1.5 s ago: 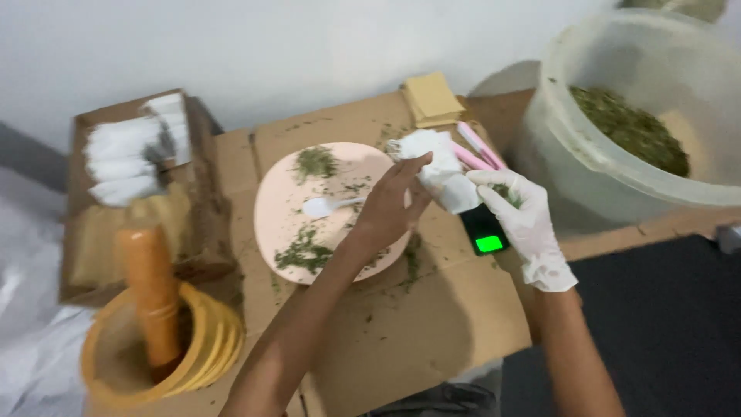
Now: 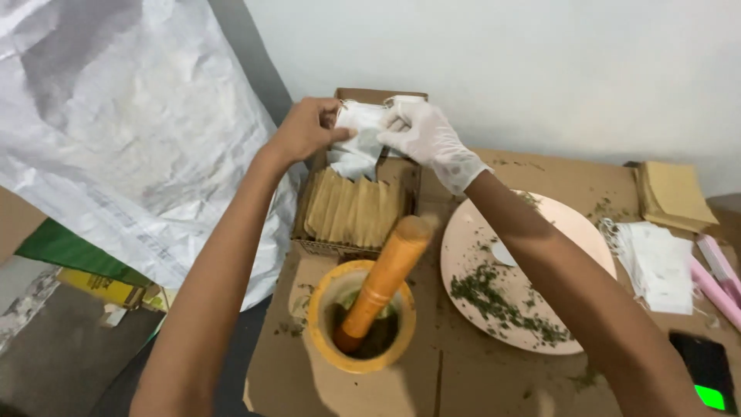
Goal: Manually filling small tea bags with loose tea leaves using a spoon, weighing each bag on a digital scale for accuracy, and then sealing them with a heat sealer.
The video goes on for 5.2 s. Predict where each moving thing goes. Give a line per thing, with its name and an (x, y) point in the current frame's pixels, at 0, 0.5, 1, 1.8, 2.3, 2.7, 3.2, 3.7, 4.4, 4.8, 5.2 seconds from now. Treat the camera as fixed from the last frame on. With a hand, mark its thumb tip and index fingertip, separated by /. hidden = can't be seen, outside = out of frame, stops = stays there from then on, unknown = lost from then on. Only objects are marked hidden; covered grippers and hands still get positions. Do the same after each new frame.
filled white tea bag: (362, 123) (353, 147) (352, 149) (356, 147) (354, 149) hidden hidden hidden hidden hidden hidden
white drawstring tea bag: hidden hidden hidden hidden hidden hidden hidden (680, 251) (709, 291) (583, 283) (581, 283)
left hand: (345, 134)/(346, 122) (341, 155)/(335, 145) (332, 158)/(332, 142) (328, 154)/(330, 155) (331, 145)/(333, 149) (414, 126)/(421, 117) (610, 372)/(660, 363) (660, 294)/(695, 269) (725, 314)/(712, 271) (594, 273)/(579, 272) (586, 293)/(573, 286)
right hand: (377, 141)/(380, 130) (364, 161)/(367, 152) (358, 163)/(363, 158) (377, 148)/(382, 147) (378, 152)/(369, 155) (489, 151)/(469, 145) (719, 302)/(686, 270) (672, 297)/(677, 287) outside (613, 276)/(618, 250) (593, 297)/(606, 282)

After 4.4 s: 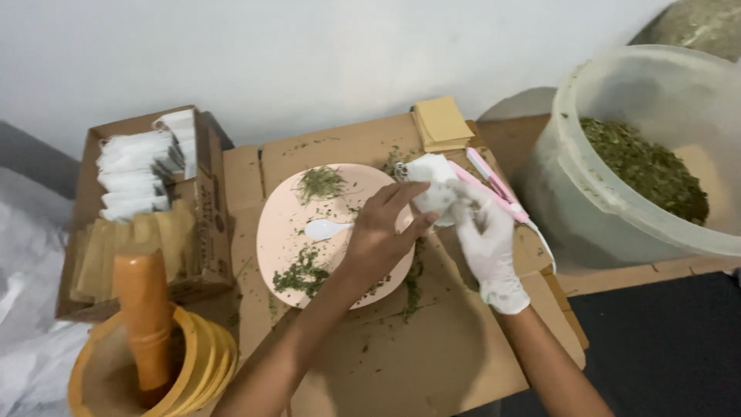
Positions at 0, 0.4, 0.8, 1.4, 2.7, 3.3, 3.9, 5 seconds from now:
white drawstring tea bag: (435, 199) (353, 233) (350, 235) (344, 242) (269, 214) (252, 214) (249, 214) (243, 215)
white plastic spoon: (331, 228) (331, 228) hidden hidden (330, 226) (316, 236) (341, 262) (316, 215)
left hand: (436, 215)/(427, 183) (348, 222)/(345, 225) (356, 241)/(350, 239) (344, 243)/(342, 234) (278, 219)/(247, 194) (268, 215)/(230, 197) (264, 216)/(226, 200) (261, 215)/(222, 198)
right hand: (459, 202)/(452, 179) (364, 218)/(360, 194) (353, 244)/(355, 226) (353, 246)/(349, 242) (355, 232)/(353, 219) (327, 236)/(321, 231) (368, 268)/(355, 256) (338, 207)/(322, 210)

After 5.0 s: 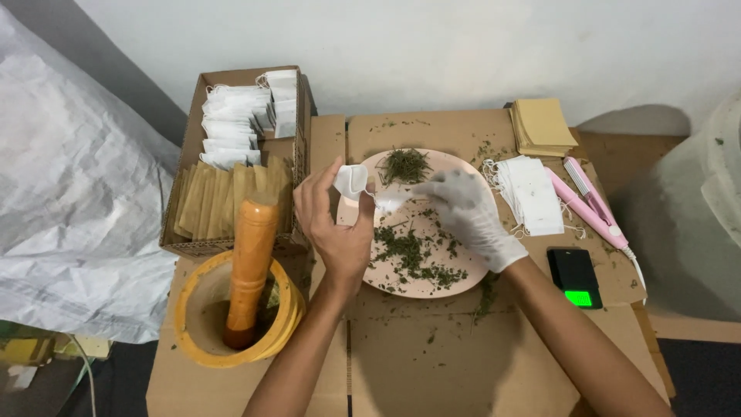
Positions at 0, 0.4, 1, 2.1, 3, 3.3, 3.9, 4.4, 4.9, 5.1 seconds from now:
white drawstring tea bag: (350, 184) (355, 184) (359, 185) (408, 208) (371, 184) (365, 180) stops
white plastic spoon: (403, 197) (444, 202) (445, 253) (466, 185) (439, 200) (404, 253) (411, 196) (402, 224) (436, 257) (411, 260)
left hand: (369, 187)/(340, 164) (373, 190)/(344, 165) (376, 192)/(348, 165) (425, 221)/(407, 181) (390, 198)/(359, 163) stops
right hand: (429, 194)/(413, 193) (469, 208)/(470, 209) (493, 274)/(463, 268) (509, 183)/(486, 174) (463, 208)/(465, 214) (428, 255)/(422, 256) (431, 193)/(422, 190) (436, 219)/(421, 215) (465, 262)/(461, 262) (434, 268)/(434, 267)

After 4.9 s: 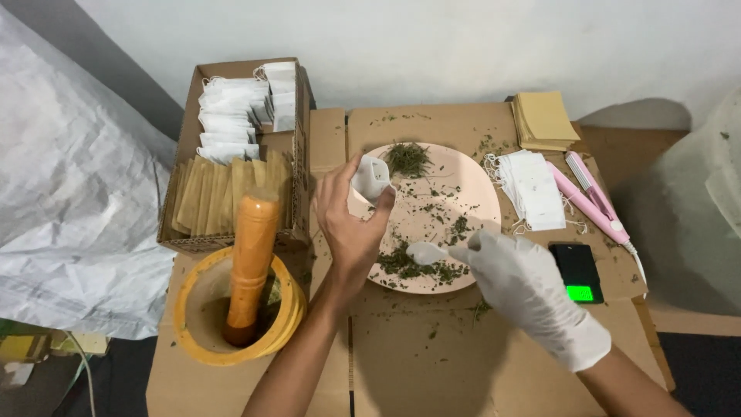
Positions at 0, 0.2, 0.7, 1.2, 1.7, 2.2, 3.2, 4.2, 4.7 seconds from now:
white drawstring tea bag: (370, 178) (368, 178) (382, 184) (406, 200) (396, 195) (374, 181) (374, 179) (366, 177) (367, 177)
white plastic spoon: (439, 253) (413, 256) (439, 213) (464, 169) (443, 168) (435, 265) (488, 229) (420, 193) (415, 215)
left hand: (394, 188)/(359, 154) (392, 189)/(357, 154) (399, 196)/(373, 163) (424, 213)/(406, 171) (414, 208)/(392, 166) (392, 194)/(362, 157) (390, 194)/(360, 158) (386, 187)/(355, 153) (385, 188)/(355, 155)
right hand: (469, 258)/(464, 258) (437, 263)/(437, 263) (470, 220)/(463, 217) (495, 160)/(480, 154) (482, 169)/(486, 170) (467, 279)/(460, 284) (515, 249)/(498, 235) (436, 202)/(440, 197) (437, 212)/(430, 201)

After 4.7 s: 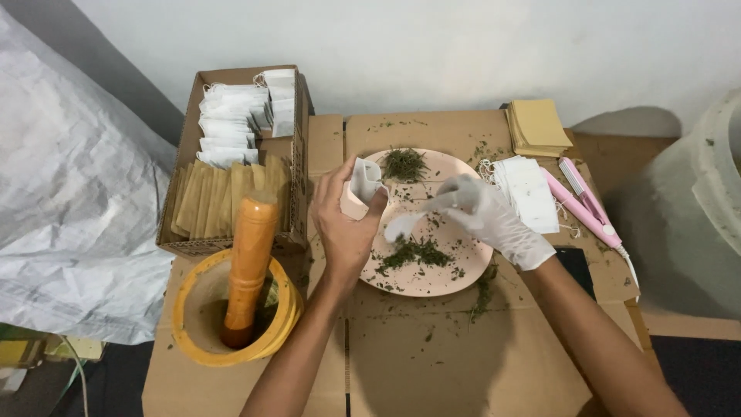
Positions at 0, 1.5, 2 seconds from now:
white drawstring tea bag: (366, 181) (378, 187) (409, 204)
white plastic spoon: (412, 219) (441, 243) (472, 185)
left hand: (383, 191)/(353, 158) (396, 195)/(369, 164) (427, 219)/(406, 176)
right hand: (434, 216)/(428, 205) (472, 251)/(459, 247) (513, 184)/(493, 178)

